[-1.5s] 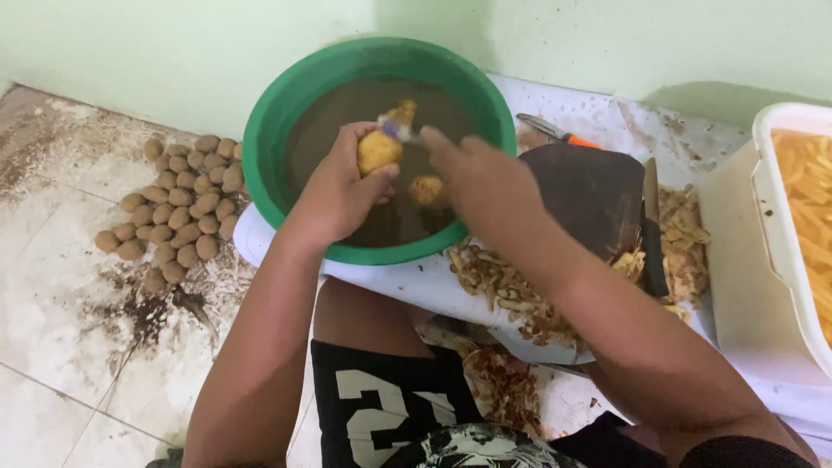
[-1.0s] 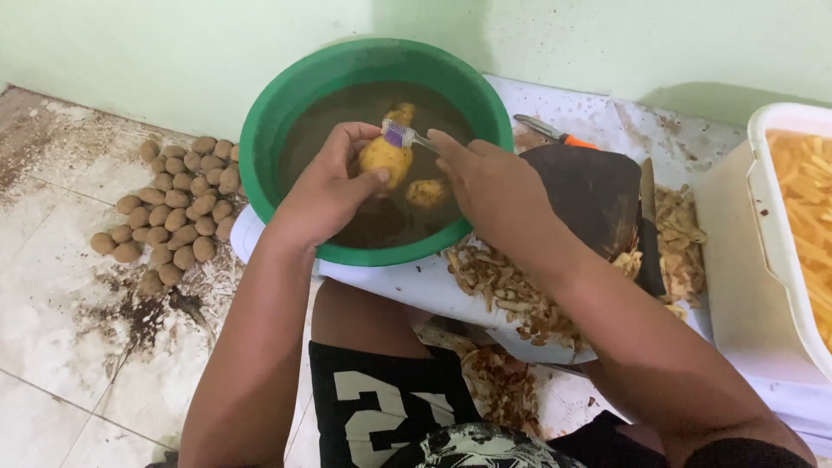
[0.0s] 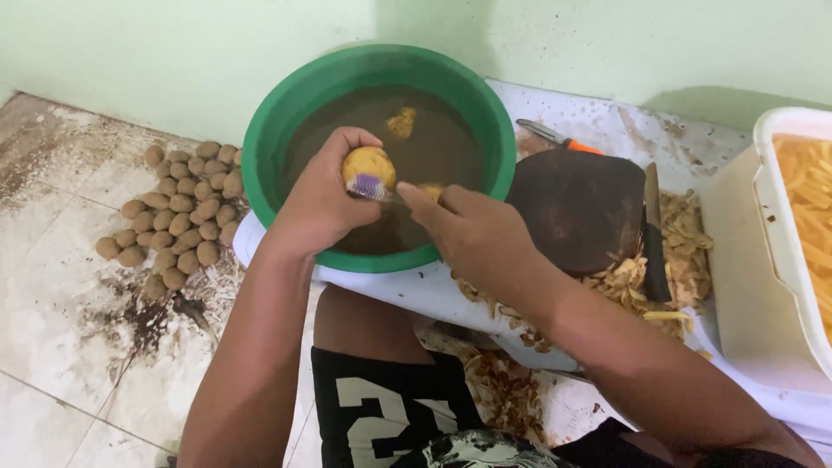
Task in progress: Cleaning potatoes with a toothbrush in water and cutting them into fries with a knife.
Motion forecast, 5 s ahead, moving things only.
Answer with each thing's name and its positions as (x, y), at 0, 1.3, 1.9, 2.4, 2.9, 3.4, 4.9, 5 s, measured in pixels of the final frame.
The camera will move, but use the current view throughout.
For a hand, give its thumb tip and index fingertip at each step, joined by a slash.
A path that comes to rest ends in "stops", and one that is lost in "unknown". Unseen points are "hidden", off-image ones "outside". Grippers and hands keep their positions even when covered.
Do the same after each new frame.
purple and white toothbrush: (393, 198) (428, 147) (423, 168) (449, 169) (392, 189) (422, 179) (428, 182) (437, 172)
smooth yellow potato: (368, 169) (392, 169) (386, 170) (376, 159) (377, 155) (372, 153) (399, 180) (399, 175)
left hand: (383, 206)/(380, 148) (398, 200)/(386, 150) (396, 200)/(384, 151) (392, 179)/(370, 137) (348, 138)/(375, 128) (371, 154)/(368, 131) (404, 211)/(404, 143) (403, 209)/(406, 140)
right hand: (426, 199)/(426, 188) (464, 170)/(451, 154) (454, 205)/(432, 151) (474, 199)/(462, 160) (435, 228)/(417, 178) (460, 220)/(441, 163) (467, 218)/(435, 174) (464, 218)/(434, 173)

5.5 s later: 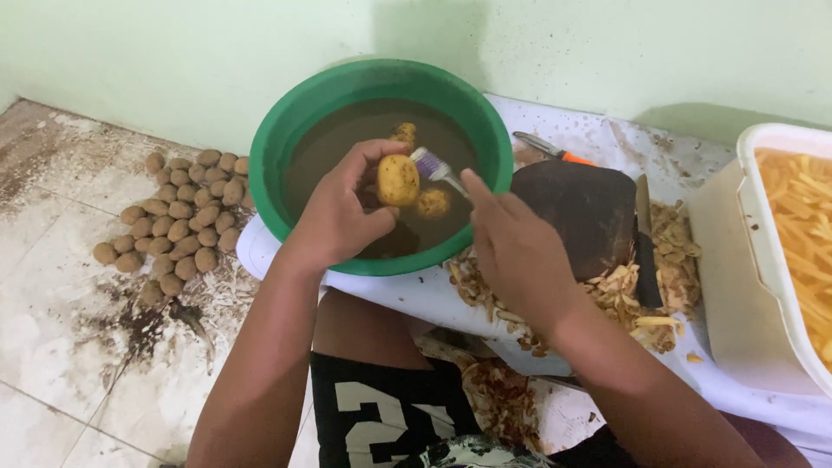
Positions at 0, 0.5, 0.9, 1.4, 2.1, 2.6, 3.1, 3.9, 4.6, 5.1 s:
purple and white toothbrush: (455, 183) (494, 181) (510, 186) (436, 199) (543, 202) (526, 201) (491, 183) (381, 134) (376, 148) (379, 145)
smooth yellow potato: (398, 179) (399, 211) (403, 208) (410, 203) (387, 216) stops
yellow potato with dark spots: (404, 134) (404, 134) (404, 134) (404, 134) (404, 134) (408, 143) (372, 156) (337, 145) (346, 158) (346, 163)
left hand: (395, 215)/(404, 147) (401, 235)/(397, 195) (404, 236)/(396, 194) (405, 238)/(406, 182) (399, 166)/(385, 140) (400, 172)/(400, 132) (362, 188)/(367, 141) (354, 175)/(345, 133) (359, 182)/(345, 147) (354, 188)/(336, 148)
right hand: (481, 217)/(465, 171) (518, 210)/(507, 166) (533, 215)/(520, 171) (476, 243)/(444, 205) (567, 237)/(556, 192) (552, 238)/(537, 195) (516, 221)/(501, 171) (408, 167)/(397, 148) (401, 157)/(390, 139) (432, 165)/(436, 172)

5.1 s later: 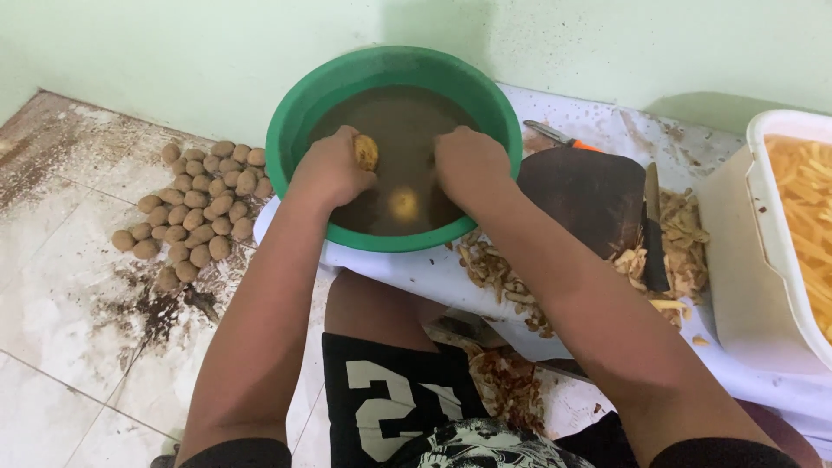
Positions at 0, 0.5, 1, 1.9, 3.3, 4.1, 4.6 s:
yellow potato with dark spots: (364, 152) (361, 137) (364, 137) (351, 130) (361, 128) (370, 149) (363, 132)
left hand: (370, 179)/(352, 139) (370, 165)/(364, 131) (375, 166)/(364, 129) (373, 158)/(355, 115) (368, 163)/(361, 109) (374, 177)/(359, 143) (372, 164)/(363, 125)
right hand: (446, 157)/(451, 165) (418, 151)/(408, 142) (416, 149)/(411, 142) (416, 139)/(417, 128) (411, 148)/(409, 138) (433, 152)/(435, 147) (415, 146)/(412, 143)

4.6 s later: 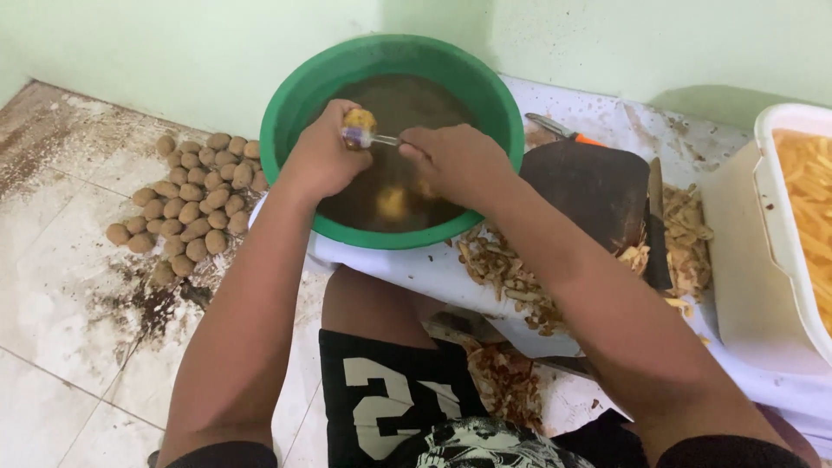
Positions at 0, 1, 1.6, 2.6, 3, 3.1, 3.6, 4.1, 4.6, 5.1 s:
purple and white toothbrush: (389, 140) (385, 140) (389, 131) (389, 134) (395, 129) (397, 128) (404, 122) stops
yellow potato with dark spots: (359, 125) (359, 127) (357, 123) (356, 131) (366, 159) (369, 163) (361, 131) (358, 131) (368, 150) (375, 142)
left hand: (368, 158)/(359, 117) (382, 153)/(359, 134) (372, 147)/(355, 122) (360, 161)/(358, 117) (359, 187)/(363, 150) (362, 191)/(364, 156) (371, 160)/(350, 120) (375, 159)/(351, 124) (362, 172)/(358, 136) (377, 165)/(360, 137)
right hand: (412, 139)/(409, 136) (406, 145)/(406, 135) (412, 139)/(415, 131) (413, 138)/(413, 135) (440, 150)/(447, 152) (442, 150)/(449, 156) (420, 135)/(418, 127) (417, 137)/(416, 134) (447, 153)/(454, 156) (431, 137)/(432, 137)

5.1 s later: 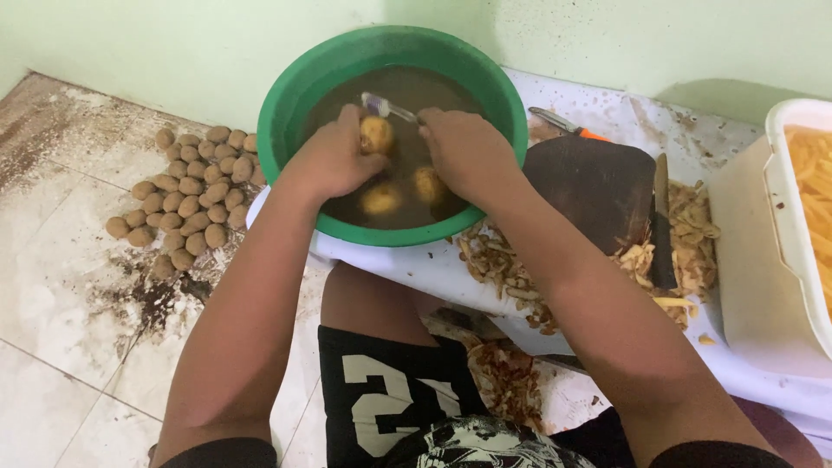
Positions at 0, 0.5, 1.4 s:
purple and white toothbrush: (406, 114) (389, 127) (401, 109)
yellow potato with dark spots: (376, 134) (362, 110) (364, 119)
left hand: (378, 158)/(361, 129) (375, 134)/(351, 114) (389, 140)/(356, 119)
right hand: (434, 129)/(434, 130) (413, 133)/(409, 123) (417, 126)/(417, 112)

